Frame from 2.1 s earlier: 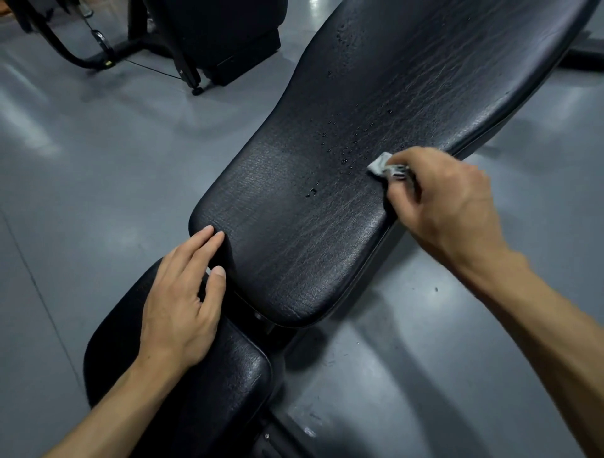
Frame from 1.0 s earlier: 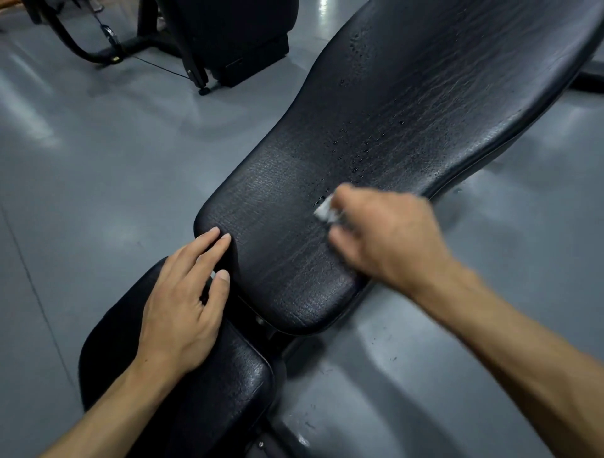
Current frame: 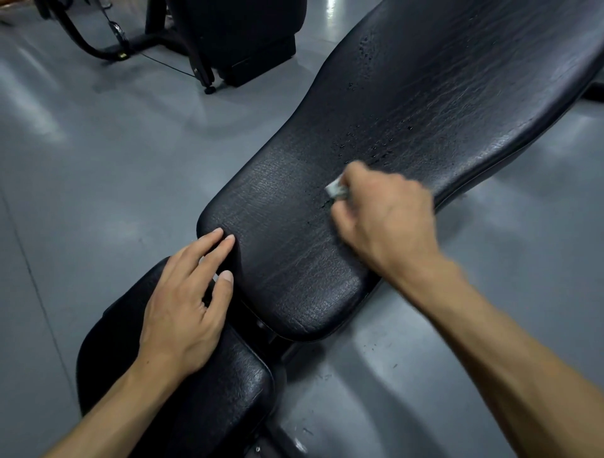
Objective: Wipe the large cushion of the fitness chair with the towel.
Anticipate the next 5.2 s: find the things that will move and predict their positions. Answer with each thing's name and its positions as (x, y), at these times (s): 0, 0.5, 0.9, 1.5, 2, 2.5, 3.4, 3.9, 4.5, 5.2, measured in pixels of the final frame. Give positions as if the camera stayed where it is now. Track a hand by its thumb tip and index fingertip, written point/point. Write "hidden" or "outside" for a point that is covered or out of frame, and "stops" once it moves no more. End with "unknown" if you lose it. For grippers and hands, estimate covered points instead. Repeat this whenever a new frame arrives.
small grey towel: (336, 189) (339, 169) (343, 150) (386, 158) (424, 177) (333, 261) (310, 283) (278, 336) (259, 274) (270, 182)
left hand: (226, 274)/(231, 239) (226, 273)/(231, 239) (226, 273)/(231, 239) (224, 273)/(231, 239) (226, 274)/(231, 239) (228, 274)/(232, 239) (272, 259)/(275, 238) (290, 282)/(275, 275) (294, 276)/(269, 260) (300, 227)/(308, 191)
right hand: (336, 195)/(348, 189) (345, 167)/(352, 160) (348, 146)/(356, 138) (385, 159)/(392, 151) (430, 177)/(431, 177) (326, 291)/(348, 271) (306, 253)/(298, 257) (280, 268)/(266, 303) (275, 264)/(278, 247) (346, 201)/(351, 216)

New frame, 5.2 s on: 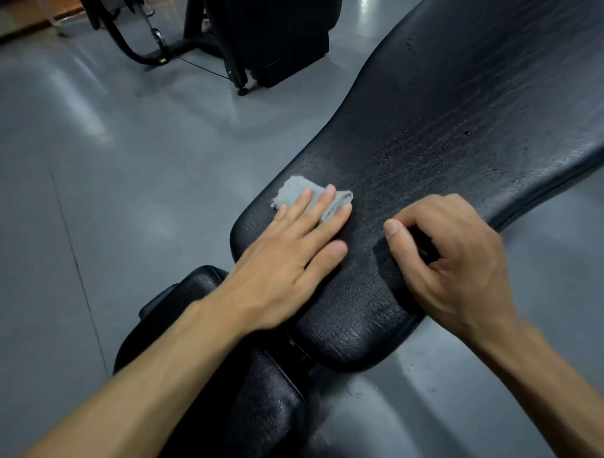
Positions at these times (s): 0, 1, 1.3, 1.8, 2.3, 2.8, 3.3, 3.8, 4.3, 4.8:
small grey towel: (310, 195) (393, 206) (383, 219) (562, 424) (598, 216) (428, 307) (414, 322) (365, 383) (424, 332) (348, 386)
left hand: (342, 246)/(348, 204) (428, 264)/(429, 216) (389, 282)/(407, 235) (527, 408)/(596, 388) (368, 271)/(384, 234) (365, 271)/(384, 234) (362, 269)/(380, 234) (361, 269)/(380, 234) (362, 266)/(379, 235) (348, 261)/(374, 234)
right hand: (395, 219)/(399, 235) outside (558, 361)/(538, 370) (548, 441)/(531, 384) outside (427, 317)/(431, 308) (415, 326)/(416, 314) (371, 379)/(378, 367) (410, 337)/(426, 340) (341, 393)/(359, 400)

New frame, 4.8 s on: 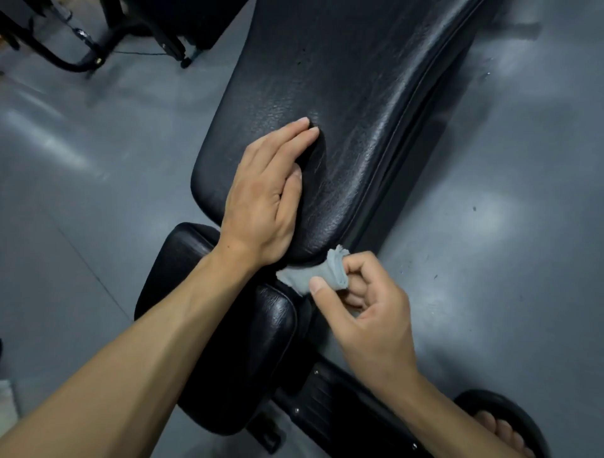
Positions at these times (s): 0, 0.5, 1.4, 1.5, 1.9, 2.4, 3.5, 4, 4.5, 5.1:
small grey towel: (318, 273) (299, 277) (202, 93) (191, 80) (143, 102) (164, 95) (200, 161) (199, 171) (182, 190) (159, 215)
left hand: (291, 166)/(308, 132) (182, 216)/(188, 188) (180, 228)/(181, 214) (179, 225)/(184, 216) (182, 228)/(190, 227) (187, 235)/(195, 231) (188, 197)/(196, 212) (186, 194)/(191, 222) (172, 251)/(164, 255) (145, 267)/(157, 267)
right hand: (314, 280)/(331, 281) (293, 287)/(322, 297) (187, 99)/(223, 91) (180, 84)/(211, 78) (144, 102)/(147, 95) (165, 91)/(162, 103) (185, 158)/(221, 160) (183, 165)/(218, 172) (180, 222)/(206, 229) (150, 211)/(172, 214)

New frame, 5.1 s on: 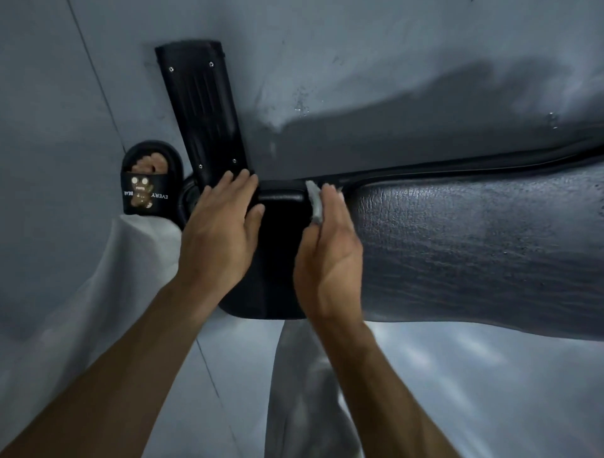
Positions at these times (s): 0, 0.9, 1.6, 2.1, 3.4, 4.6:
small grey towel: (314, 201) (287, 176) (288, 179) (294, 178) (280, 292) (565, 400)
left hand: (256, 205)/(250, 179) (227, 203)/(224, 177) (201, 204)/(214, 178) (186, 209)/(207, 176) (250, 284)/(267, 218) (559, 377)/(554, 380)
right hand: (322, 226)/(319, 194) (295, 178)/(291, 180) (296, 196)/(293, 187) (303, 192)/(297, 188) (310, 288)/(282, 275) (577, 393)/(569, 388)

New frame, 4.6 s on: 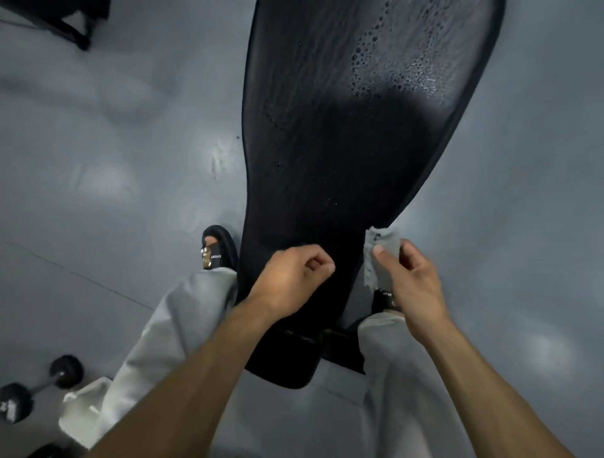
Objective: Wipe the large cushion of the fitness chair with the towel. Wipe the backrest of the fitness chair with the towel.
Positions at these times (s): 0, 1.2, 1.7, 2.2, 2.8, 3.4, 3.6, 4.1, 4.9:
small grey towel: (380, 257) (284, 171) (284, 210) (269, 246) (255, 244) (265, 249) (258, 222) (257, 222) (256, 218)
left hand: (332, 265)/(334, 270) (234, 141)/(247, 132) (248, 175)/(241, 148) (252, 183)/(242, 156) (252, 182)/(244, 157) (251, 182)/(244, 158) (250, 182)/(243, 158) (250, 182)/(245, 159) (238, 173)/(245, 158)
right hand: (377, 246)/(373, 248) (283, 168)/(286, 164) (281, 206)/(281, 201) (269, 249)/(270, 241) (272, 246)/(264, 239) (257, 278)/(247, 253) (249, 254)/(241, 226) (245, 258)/(241, 226) (241, 255)/(239, 222)

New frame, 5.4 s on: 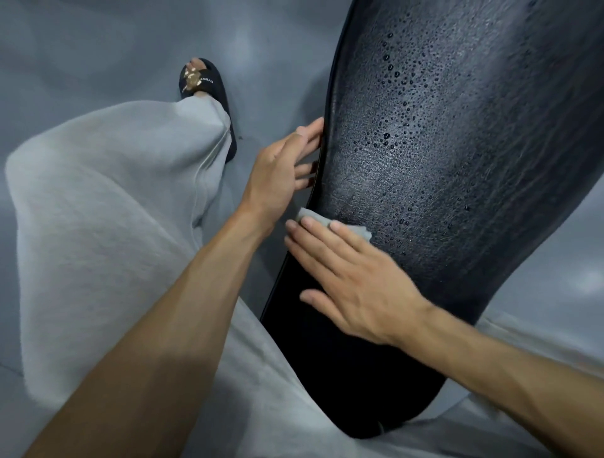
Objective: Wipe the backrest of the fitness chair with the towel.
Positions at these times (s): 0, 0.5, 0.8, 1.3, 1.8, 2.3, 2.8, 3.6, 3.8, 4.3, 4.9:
small grey towel: (332, 225) (349, 188) (319, 228) (325, 154) (323, 136) (331, 142) (333, 161) hidden hidden hidden hidden
left hand: (303, 132)/(322, 123) (287, 123)/(316, 124) (265, 115)/(302, 118) (249, 112)/(283, 119) (248, 110)/(283, 115) (253, 108)/(287, 114) (250, 111)/(284, 117) (250, 113)/(285, 121) (251, 112)/(286, 119) (258, 112)/(295, 119) (267, 109)/(305, 116)
right hand: (302, 289)/(294, 233) (303, 238)/(302, 197) (275, 286)/(291, 255) (283, 211)/(318, 213) (281, 201)/(318, 198) (297, 206)/(315, 198) (299, 212)/(306, 201) (284, 295)/(271, 284) (306, 200)/(308, 192) (314, 140)/(330, 139) (319, 156)/(330, 154)

